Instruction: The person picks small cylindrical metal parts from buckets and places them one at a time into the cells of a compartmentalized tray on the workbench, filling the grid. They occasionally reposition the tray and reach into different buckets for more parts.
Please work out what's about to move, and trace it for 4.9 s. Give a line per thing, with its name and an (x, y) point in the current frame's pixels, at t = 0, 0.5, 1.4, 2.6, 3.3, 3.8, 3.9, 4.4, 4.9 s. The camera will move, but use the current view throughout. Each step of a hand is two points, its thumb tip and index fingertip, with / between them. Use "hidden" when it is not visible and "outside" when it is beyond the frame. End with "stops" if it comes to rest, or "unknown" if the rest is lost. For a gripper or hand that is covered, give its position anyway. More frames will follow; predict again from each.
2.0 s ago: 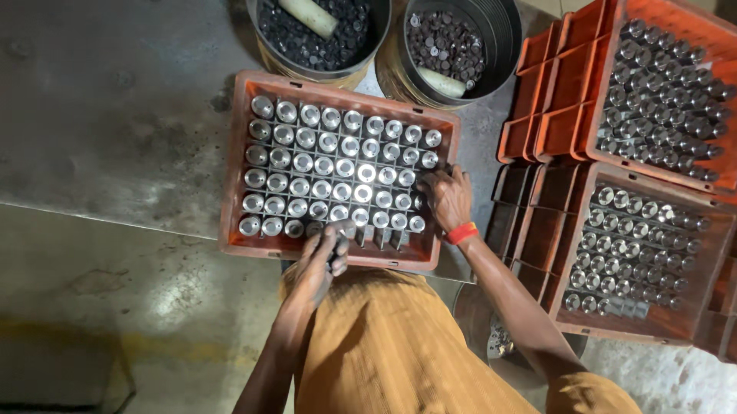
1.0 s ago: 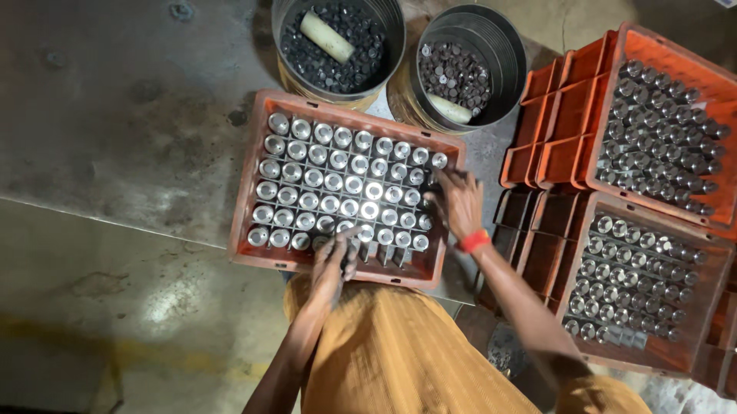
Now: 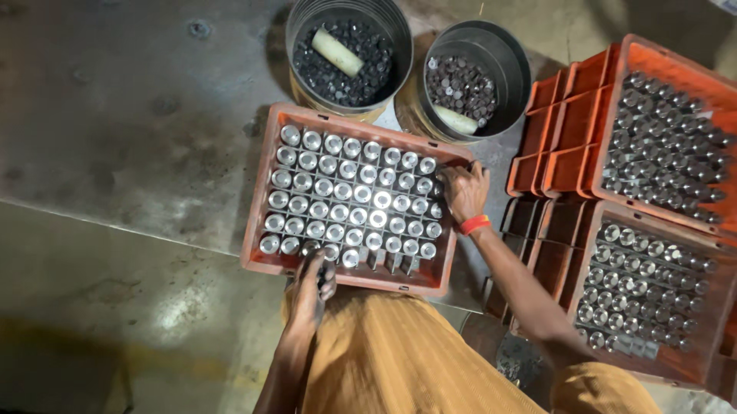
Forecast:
cream plastic rod: (336, 53) (336, 53) (336, 53) (400, 210) (453, 254) (444, 271) (459, 265) (462, 233) (460, 212)
left hand: (321, 253)/(328, 255) (332, 246)/(342, 247) (189, 277)/(191, 264) (262, 211)/(240, 202) (244, 208)/(229, 207) (238, 211)/(231, 210) (237, 215)/(234, 206) (243, 209)/(237, 207) (248, 206)/(237, 207)
right hand: (448, 182)/(443, 173) (440, 171)/(446, 162) (463, 25)/(409, 16) (435, 199)/(414, 179) (441, 264)/(487, 232) (431, 278)/(446, 264) (440, 275)/(460, 267) (447, 241)/(463, 231) (452, 221)/(473, 204)

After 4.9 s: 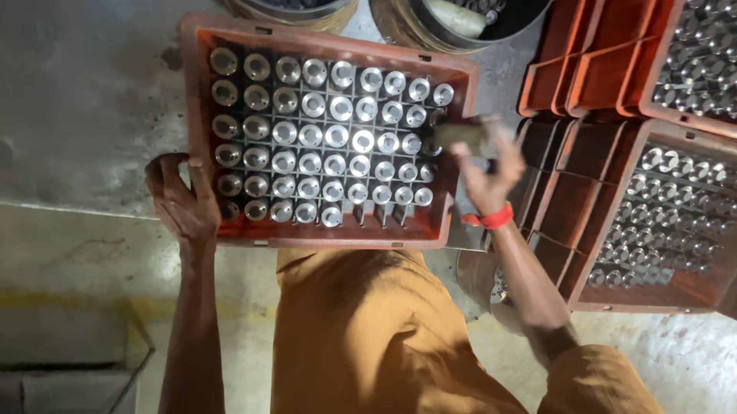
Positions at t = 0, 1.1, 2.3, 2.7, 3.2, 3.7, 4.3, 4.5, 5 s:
cream plastic rod: (463, 138) (500, 73) (410, 136) (452, 138) (428, 172) (423, 201) (373, 196) (398, 161) (373, 157)
left hand: (194, 156)/(185, 157) (204, 155)/(191, 158) (207, 153)/(194, 151) (197, 149)/(188, 149) (196, 150)/(189, 143) (202, 148)/(195, 146) (206, 141)/(193, 138) (210, 140)/(196, 138) (217, 137)/(207, 143)
right hand: (453, 149)/(479, 126) (483, 73)/(526, 42) (418, 135)/(436, 109) (440, 142)/(474, 113) (425, 177)/(445, 154) (430, 202)/(457, 183) (373, 204)/(378, 187) (387, 173)/(412, 144) (366, 161)/(377, 134)

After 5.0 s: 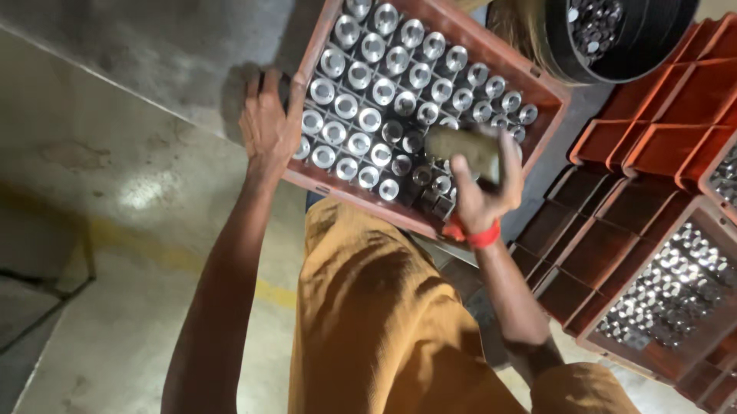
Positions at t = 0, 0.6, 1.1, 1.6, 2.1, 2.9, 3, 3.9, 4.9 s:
cream plastic rod: (463, 149) (450, 177) (455, 118) (478, 132) (525, 93) (516, 79) (546, 67) (449, 45) (456, 140)
left hand: (300, 79)/(283, 82) (304, 79)/(285, 82) (305, 80)/(286, 79) (307, 84)/(287, 84) (305, 85)/(286, 89) (305, 89)/(288, 90) (304, 88)/(288, 90) (306, 91)/(289, 98) (310, 106)/(301, 97)
right hand: (439, 153)/(467, 131) (422, 184)/(448, 168) (434, 126)/(459, 98) (479, 133)/(518, 106) (507, 97)/(562, 70) (519, 75)/(563, 42) (532, 63)/(594, 32) (423, 51)/(455, 12) (433, 138)/(471, 125)

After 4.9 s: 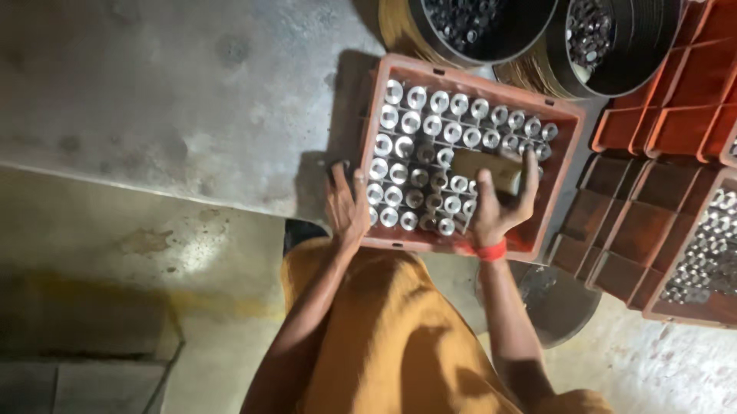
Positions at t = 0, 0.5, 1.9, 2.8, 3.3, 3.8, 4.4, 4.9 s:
cream plastic rod: (489, 170) (459, 180) (420, 224) (403, 182) (411, 214) (442, 158) (456, 126) (461, 94)
left hand: (359, 172)/(345, 163) (348, 162)/(332, 153) (350, 158)/(336, 152) (341, 150)/(330, 144) (348, 150)/(341, 149) (353, 152)/(342, 150) (356, 155)/(343, 150) (361, 157)/(350, 154)
right hand: (469, 172)/(501, 155) (449, 191)/(467, 169) (415, 229)/(421, 214) (393, 194)/(405, 169) (404, 220)/(411, 200) (425, 165)/(445, 139) (434, 131)/(463, 96) (448, 103)/(482, 69)

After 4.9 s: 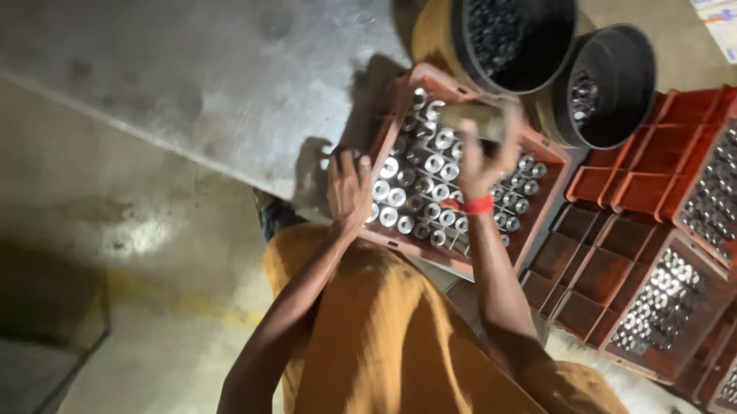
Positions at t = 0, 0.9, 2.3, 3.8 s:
cream plastic rod: (472, 120) (486, 97) (456, 165) (438, 147)
left hand: (366, 161)/(354, 157) (367, 161)/(355, 156) (316, 155)/(313, 150) (275, 302)/(267, 303)
right hand: (459, 126)/(495, 102) (470, 102)/(512, 75) (447, 166)/(470, 144) (415, 152)/(428, 131)

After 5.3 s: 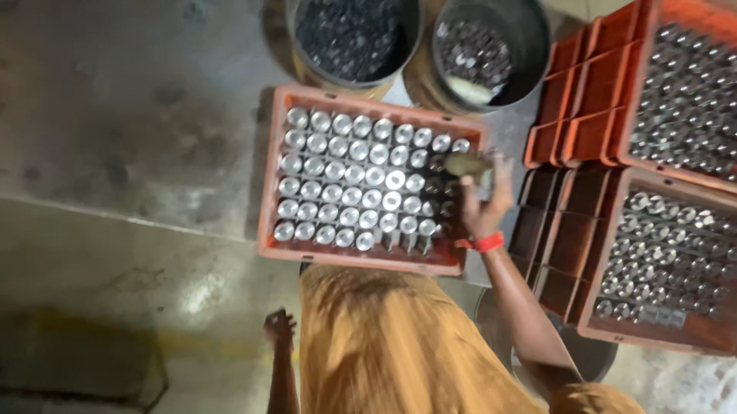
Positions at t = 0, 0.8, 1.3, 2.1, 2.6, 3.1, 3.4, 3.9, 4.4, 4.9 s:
cream plastic rod: (470, 167) (343, 37) (350, 51) stops
shiny metal cylinder: (297, 117) (297, 117) (297, 117) (303, 144) (309, 116) (306, 116) (304, 116) (301, 115) (301, 115) hidden
shiny metal cylinder: (342, 124) (342, 124) (342, 124) (358, 150) (347, 127) (346, 125) (346, 125) (346, 125) (346, 125) hidden
shiny metal cylinder: hidden hidden hidden hidden (368, 128) (368, 128) (366, 127) (400, 182) (369, 130) (367, 125)
left hand: (283, 296)/(281, 298) (217, 302)/(214, 298) (311, 135)/(305, 117) (305, 120)/(296, 106) (332, 144)/(331, 129) (339, 122)/(330, 109) (359, 120)/(345, 106) (325, 132)/(321, 124) (335, 144)/(332, 136) (356, 131)/(340, 111)
right hand: (458, 175)/(481, 153) (348, 60)/(322, 28) (332, 129)/(338, 115) (347, 144)/(353, 138) (367, 147)/(378, 131) (367, 132)/(377, 119) (362, 128)/(365, 119) (435, 153)/(388, 165) (384, 135)/(387, 126) (391, 136)/(400, 125)

